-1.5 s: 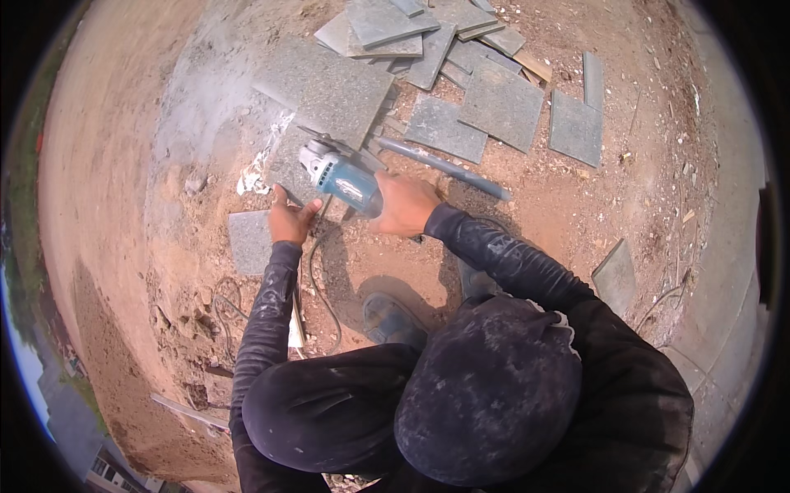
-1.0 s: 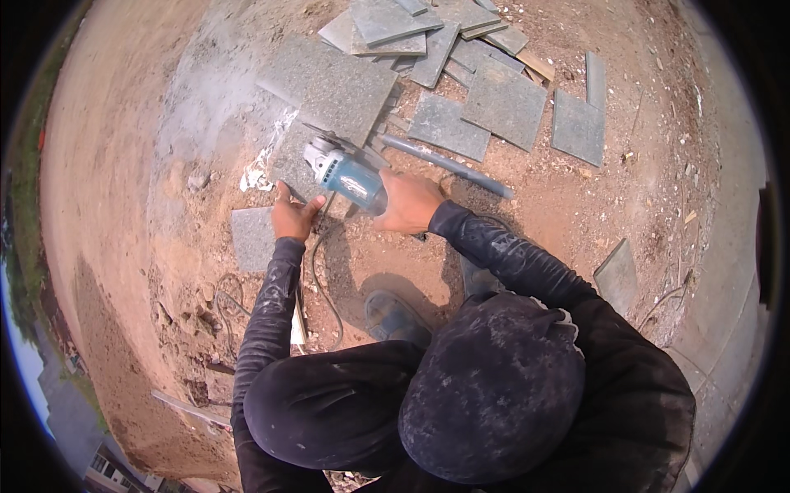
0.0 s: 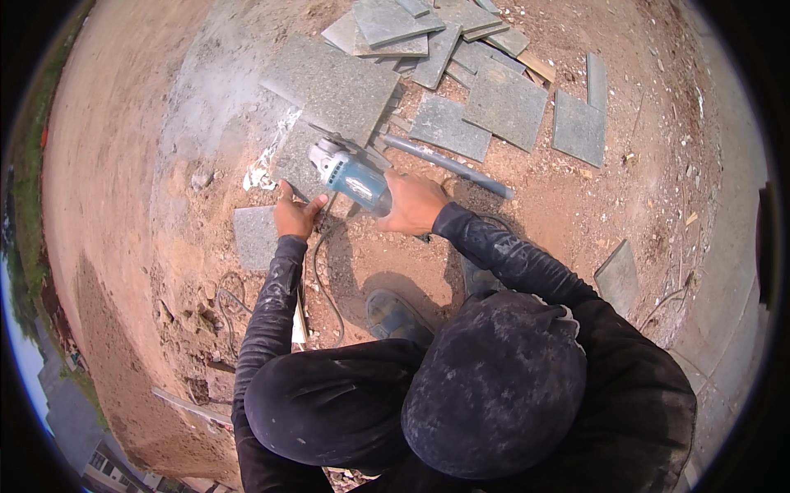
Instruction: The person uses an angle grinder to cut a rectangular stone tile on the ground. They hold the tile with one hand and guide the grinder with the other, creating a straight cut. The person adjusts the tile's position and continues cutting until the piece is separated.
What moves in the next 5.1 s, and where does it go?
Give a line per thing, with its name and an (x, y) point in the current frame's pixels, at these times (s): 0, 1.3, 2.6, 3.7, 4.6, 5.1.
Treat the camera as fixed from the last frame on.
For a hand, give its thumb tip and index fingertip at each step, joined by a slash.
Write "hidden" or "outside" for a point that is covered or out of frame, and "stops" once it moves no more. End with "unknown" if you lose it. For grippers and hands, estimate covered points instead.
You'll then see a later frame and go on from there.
teal angle grinder: (353, 177) (368, 178) (432, 146) (504, 151) (398, 158) (318, 162)
square gray stone tile: (300, 164) (304, 163) (266, 240) (259, 239) stops
square gray stone tile: (349, 96) (349, 96) (349, 96) (356, 106) (312, 171) (302, 194)
left hand: (324, 197)/(281, 187) (325, 193)/(276, 190) (282, 265)/(285, 276) (329, 107)/(321, 122) (295, 201)/(277, 207) (313, 213)/(305, 217)
right hand: (385, 222)/(397, 187) (393, 222)/(410, 176) (450, 204)/(453, 170) (508, 212)/(514, 183) (419, 207)/(430, 168) (342, 204)/(358, 171)

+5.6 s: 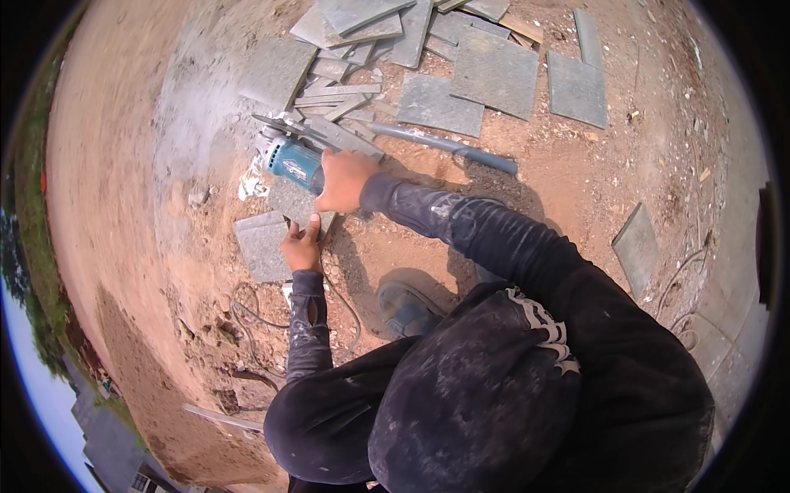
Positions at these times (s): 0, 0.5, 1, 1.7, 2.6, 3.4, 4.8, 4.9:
teal angle grinder: (296, 163) (298, 164) (299, 165) (381, 117) (383, 107) (398, 101) (396, 121) (410, 118)
square gray stone tile: (295, 200) (295, 199) (297, 199) (261, 247) (263, 257) stops
large rectangular gray stone tile: hidden hidden hidden hidden (407, 384) (422, 373) (354, 403) (337, 402)
left hand: (314, 216)/(295, 222) (316, 216)/(296, 223) (317, 215)/(299, 222) (275, 268)/(273, 268) (406, 400)/(410, 403) (452, 392)/(460, 413) (335, 413)/(342, 411) (325, 413)/(333, 412)
right hand: (325, 201)/(337, 164) (327, 204)/(337, 166) (328, 204)/(340, 165) (405, 166)/(412, 140) (421, 151)/(435, 132) (430, 140)/(442, 123) (430, 160)/(433, 144) (441, 160)/(441, 146)

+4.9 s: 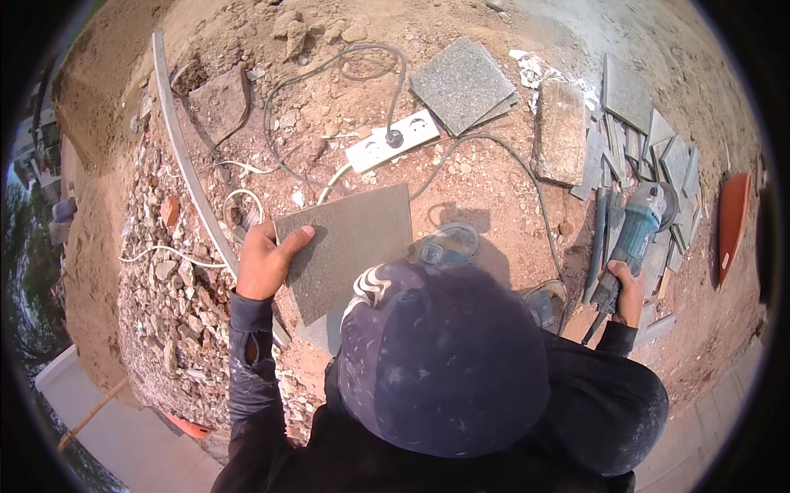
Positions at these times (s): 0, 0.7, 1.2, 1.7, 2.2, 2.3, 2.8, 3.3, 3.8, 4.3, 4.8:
teal angle grinder: (636, 237) (640, 259) (639, 266) (638, 262) (639, 261) (639, 262) (641, 253) (608, 137) (585, 95) (579, 85) (578, 84)
large rectangular gray stone tile: (349, 245) (554, 108) (563, 139) (566, 140) (565, 140) (564, 139) (564, 139) (558, 134) (555, 142) stops
left hand: (305, 230)/(303, 236) (512, 124)/(513, 119) (530, 188)/(518, 195) (539, 196)/(535, 205) (539, 205)/(537, 209) (529, 212)/(527, 214) (537, 196)/(534, 196) (535, 143)/(521, 93) (530, 150)/(533, 95) (528, 154)/(539, 97) (529, 154)/(542, 98)
right hand: (614, 265)/(615, 258) (613, 288)/(618, 280) (613, 294)/(619, 283) (611, 290)/(618, 279) (613, 288)/(620, 278) (613, 287)/(619, 278) (616, 277)/(623, 266) (594, 179)/(610, 170) (570, 134)/(587, 129) (564, 117)/(581, 118) (564, 115)/(583, 117)

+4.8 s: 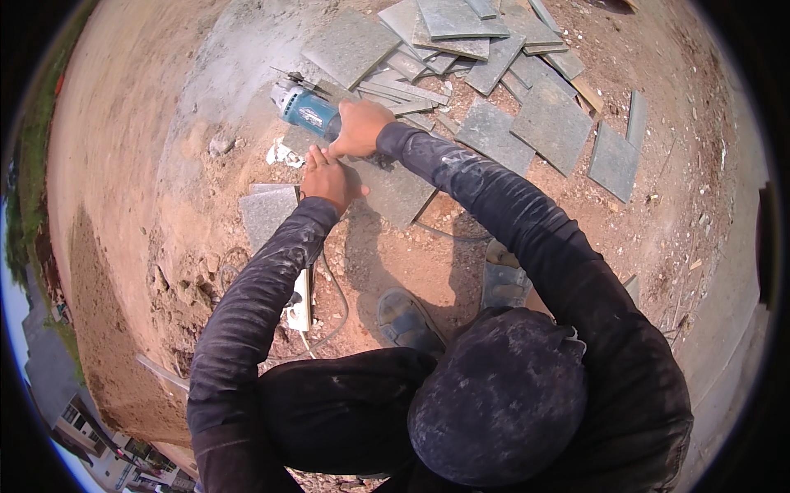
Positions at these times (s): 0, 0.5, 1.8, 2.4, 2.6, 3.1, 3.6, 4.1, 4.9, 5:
teal angle grinder: (312, 113) (312, 112) (324, 120) (334, 124) (338, 125) (344, 130) (352, 135) (361, 141) (373, 147) (374, 146)
right hand: (334, 150)/(353, 118) (338, 150)/(353, 119) (353, 159)/(366, 127) (364, 165)/(377, 132) (368, 166)/(380, 133) (373, 172)/(388, 137) (381, 179)/(397, 144) (390, 185)/(404, 150) (401, 194)/(417, 160) (403, 196)/(419, 161)

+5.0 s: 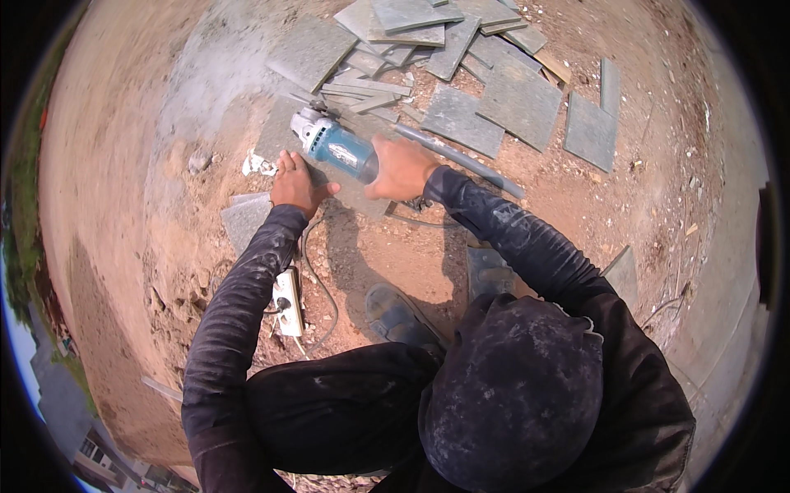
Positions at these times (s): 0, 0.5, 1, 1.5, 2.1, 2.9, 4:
teal angle grinder: (339, 145) (345, 150) (346, 150) (350, 152) (356, 155) (366, 161) (388, 173)
right hand: (373, 191)/(386, 155) (378, 195)/(391, 159) (377, 193)/(391, 157) (385, 195)/(396, 160) (390, 199)/(403, 165) (398, 205)/(412, 169) (421, 220)/(432, 179)

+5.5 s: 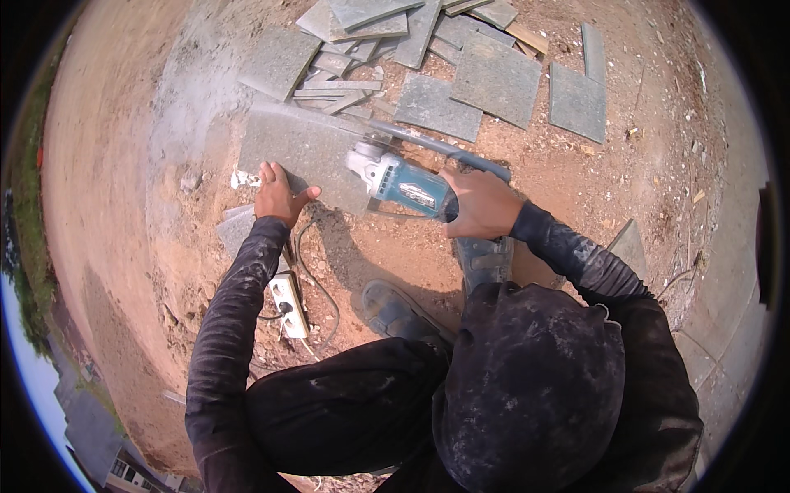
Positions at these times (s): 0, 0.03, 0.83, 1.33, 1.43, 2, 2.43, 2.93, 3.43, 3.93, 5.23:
teal angle grinder: (409, 185) (409, 185) (407, 182) (392, 177) (389, 176) (367, 167) (353, 161) (338, 154) (324, 151) (313, 149) (278, 139)
large rectangular gray stone tile: hidden hidden (307, 157) (307, 155) (307, 155) (306, 157) (306, 158) (306, 161) (307, 163) (305, 169) (310, 178)
right hand: (451, 228)/(451, 177) (452, 229)/(452, 178) (453, 224)/(450, 179) (433, 219)/(432, 167) (429, 216)/(429, 163) (409, 209)/(412, 158) (394, 202)/(400, 152) (378, 193)/(387, 153) (362, 186)/(372, 151) (353, 188)/(362, 148) (316, 174)/(324, 137)

